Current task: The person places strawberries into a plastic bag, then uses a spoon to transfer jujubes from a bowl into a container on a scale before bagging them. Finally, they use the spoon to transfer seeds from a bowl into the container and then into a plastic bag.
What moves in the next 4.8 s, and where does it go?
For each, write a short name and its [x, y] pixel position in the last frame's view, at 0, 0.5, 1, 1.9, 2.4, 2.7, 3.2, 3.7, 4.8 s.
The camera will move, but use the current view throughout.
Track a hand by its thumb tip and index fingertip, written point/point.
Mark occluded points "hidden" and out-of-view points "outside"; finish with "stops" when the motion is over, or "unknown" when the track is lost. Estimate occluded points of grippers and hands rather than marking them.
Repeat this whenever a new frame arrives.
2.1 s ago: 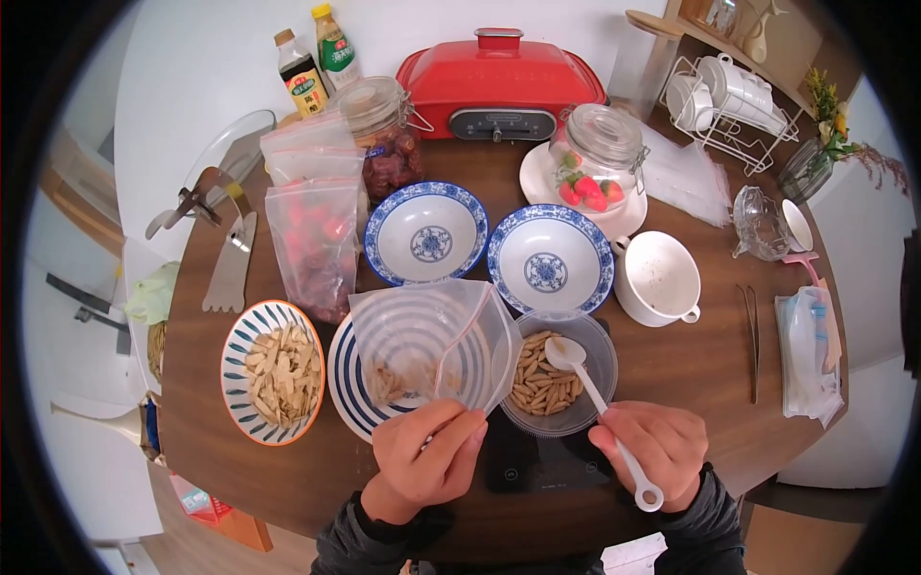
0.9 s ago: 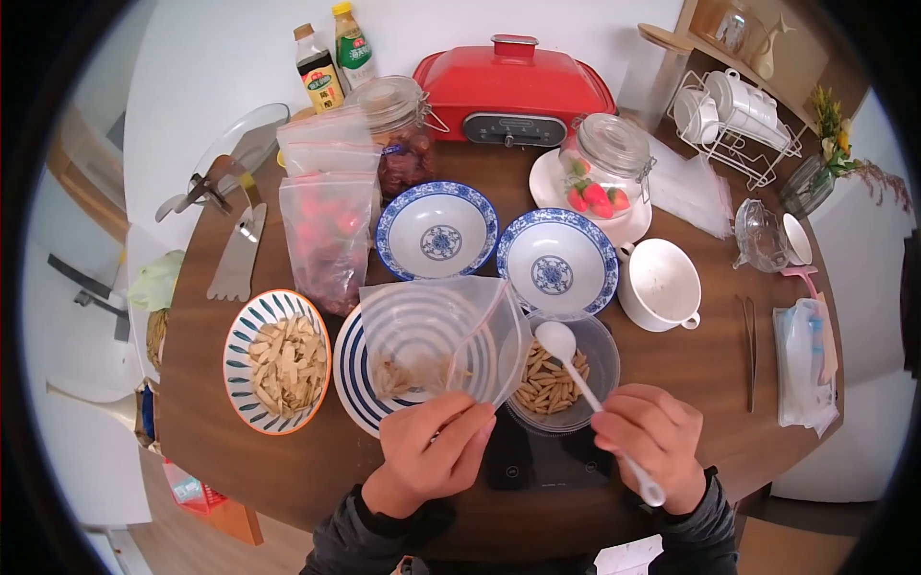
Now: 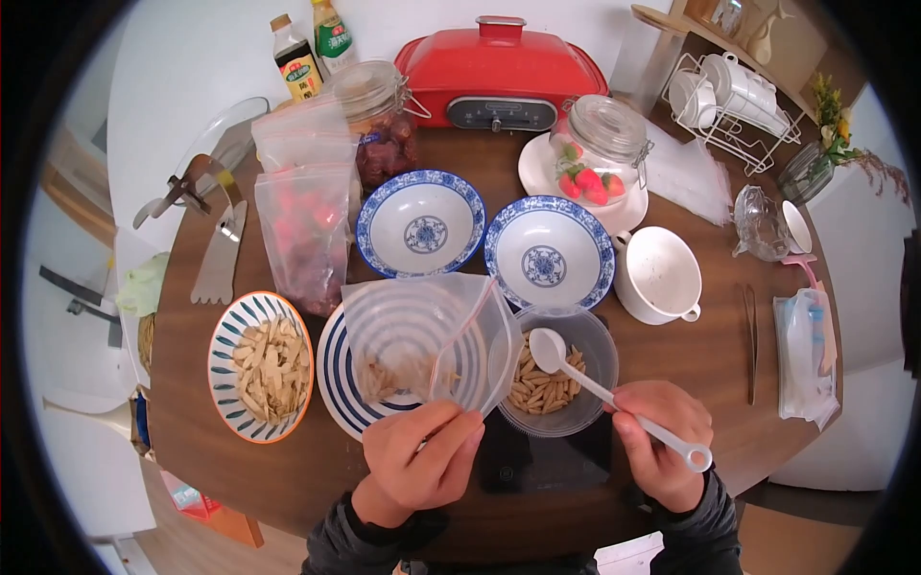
white plastic spoon: [600, 391] [594, 397] [601, 389] [602, 422] [649, 428] [599, 442] [606, 403] [588, 407] [621, 432]
right hand: [611, 415]/[620, 402] [605, 418]/[613, 405] [614, 404]/[614, 390] [647, 448]/[634, 445] [667, 430]/[657, 425] [605, 452]/[606, 443] [601, 429]/[619, 407] [591, 439]/[606, 413] [634, 451]/[631, 434]

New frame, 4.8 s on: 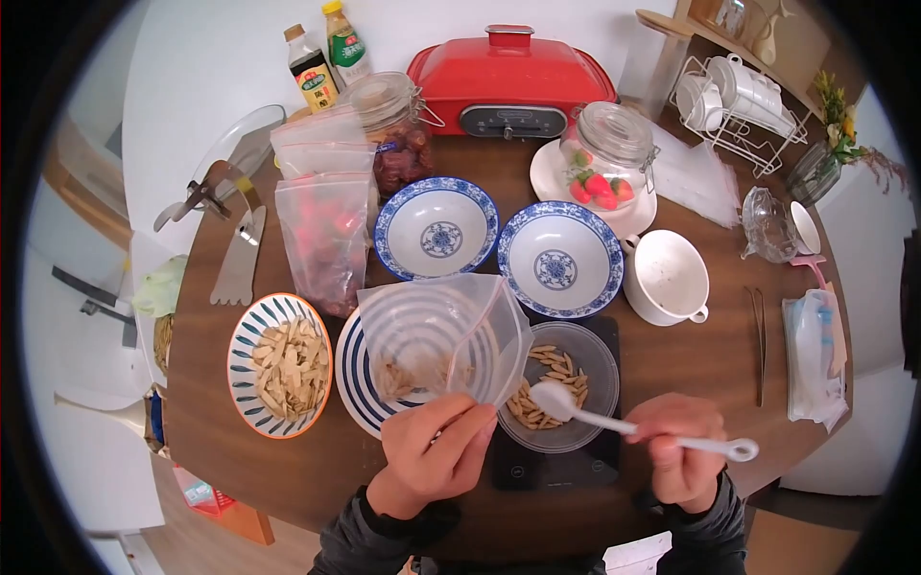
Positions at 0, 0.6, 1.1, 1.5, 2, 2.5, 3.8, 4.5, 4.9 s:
white plastic spoon: [626, 427] [606, 404] [623, 430] [612, 417] [589, 430] [646, 381] [626, 414] [635, 409] [595, 426]
right hand: [638, 445]/[636, 429] [613, 421]/[613, 413] [645, 434]/[635, 429] [622, 425]/[620, 418] [591, 454]/[599, 435] [701, 406]/[684, 390] [640, 433]/[636, 416] [652, 420]/[647, 411] [593, 452]/[606, 426]

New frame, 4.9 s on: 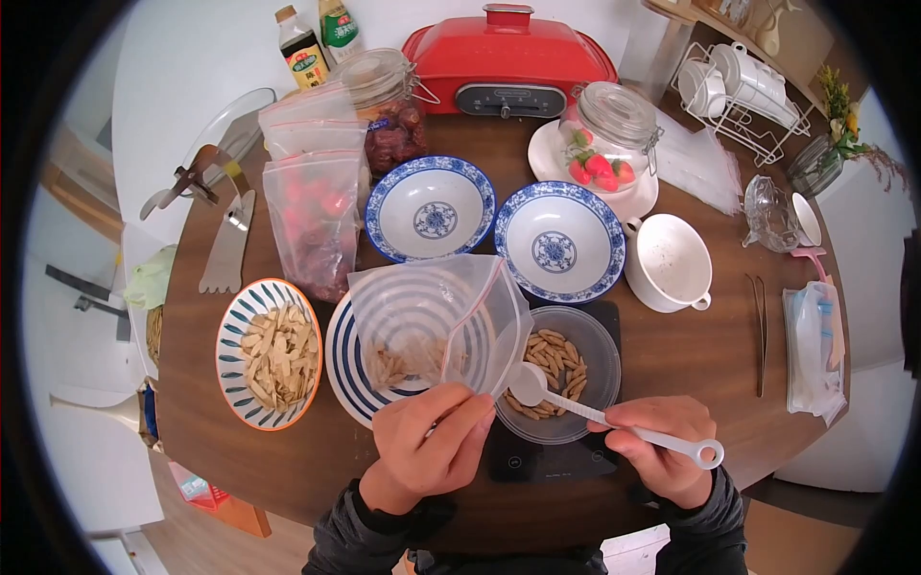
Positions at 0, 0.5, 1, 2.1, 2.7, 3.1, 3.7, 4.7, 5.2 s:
white plastic spoon: [599, 417] [591, 410] [614, 370] [629, 387] [599, 384] [608, 374] [636, 372] [634, 395] [594, 398]
right hand: [596, 445]/[610, 417] [593, 440]/[600, 413] [667, 350]/[639, 355] [649, 393]/[643, 391] [621, 397]/[616, 383] [658, 350]/[636, 362] [704, 344]/[678, 357] [643, 411]/[643, 402] [600, 434]/[613, 409]

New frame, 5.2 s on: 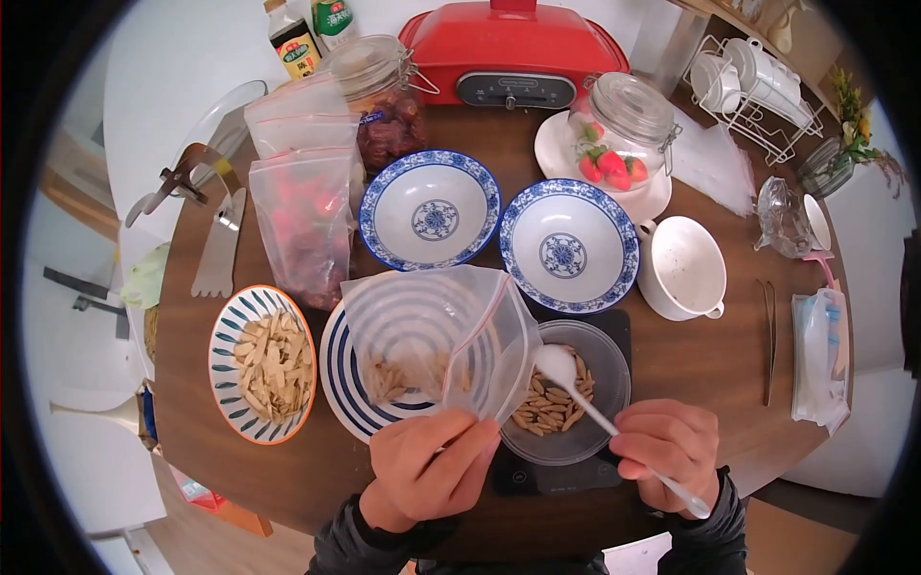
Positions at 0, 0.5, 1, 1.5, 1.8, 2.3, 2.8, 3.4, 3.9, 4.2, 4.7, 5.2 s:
white plastic spoon: [606, 424] [640, 423] [638, 439] [637, 433] [654, 423] [634, 420] [648, 432] [651, 428] [648, 428] [644, 450] [652, 452] [654, 430]
right hand: [610, 462]/[625, 436] [652, 466]/[657, 440] [654, 485]/[648, 458] [645, 475]/[650, 448] [669, 460]/[672, 441] [635, 463]/[652, 440] [659, 464]/[666, 444] [664, 459]/[660, 444] [669, 456]/[659, 442] [640, 493]/[653, 464] [656, 490]/[661, 461] [651, 465]/[657, 447]

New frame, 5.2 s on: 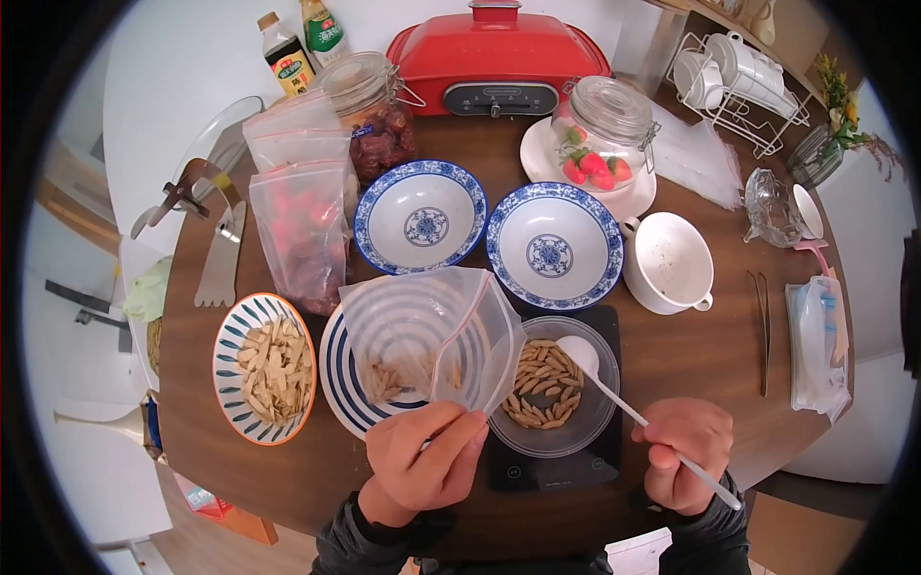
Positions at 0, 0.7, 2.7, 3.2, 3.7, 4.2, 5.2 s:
white plastic spoon: [638, 417] [606, 414] [613, 402] [641, 409] [633, 429] stops
right hand: [636, 450]/[643, 434] [620, 431]/[618, 420] [616, 428]/[636, 411] [665, 419]/[663, 414] [656, 437]/[647, 436] [667, 431]/[654, 427] [656, 453]/[647, 442]

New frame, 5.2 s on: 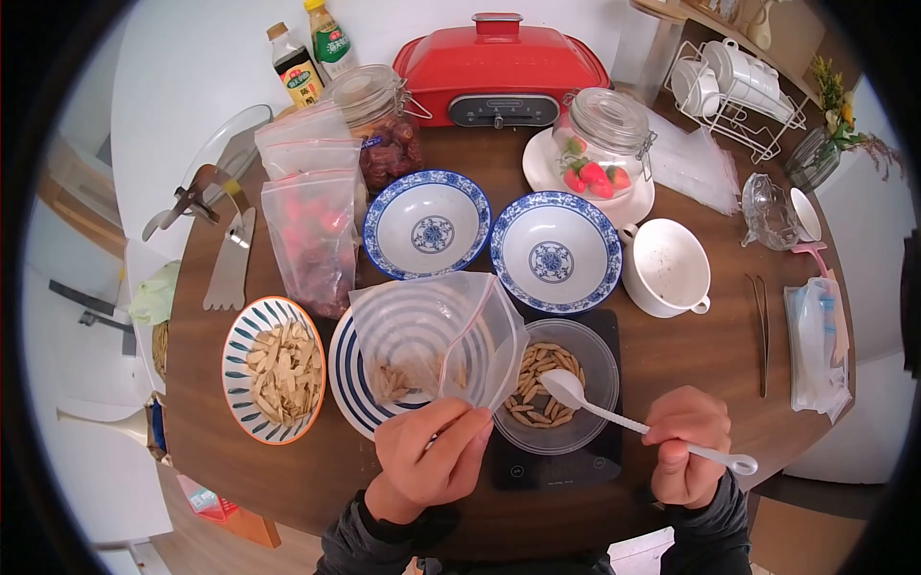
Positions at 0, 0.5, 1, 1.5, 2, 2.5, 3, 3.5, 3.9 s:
white plastic spoon: [633, 424] [620, 412] [646, 413] [645, 431] [629, 434] [648, 421] [661, 400] [651, 385] [641, 378]
right hand: [653, 445]/[645, 437] [636, 428]/[636, 420] [663, 434]/[659, 428] [652, 454]/[654, 443] [625, 458]/[637, 447] [661, 427]/[659, 429] [693, 390]/[675, 394] [691, 362]/[669, 375] [685, 354]/[662, 367]

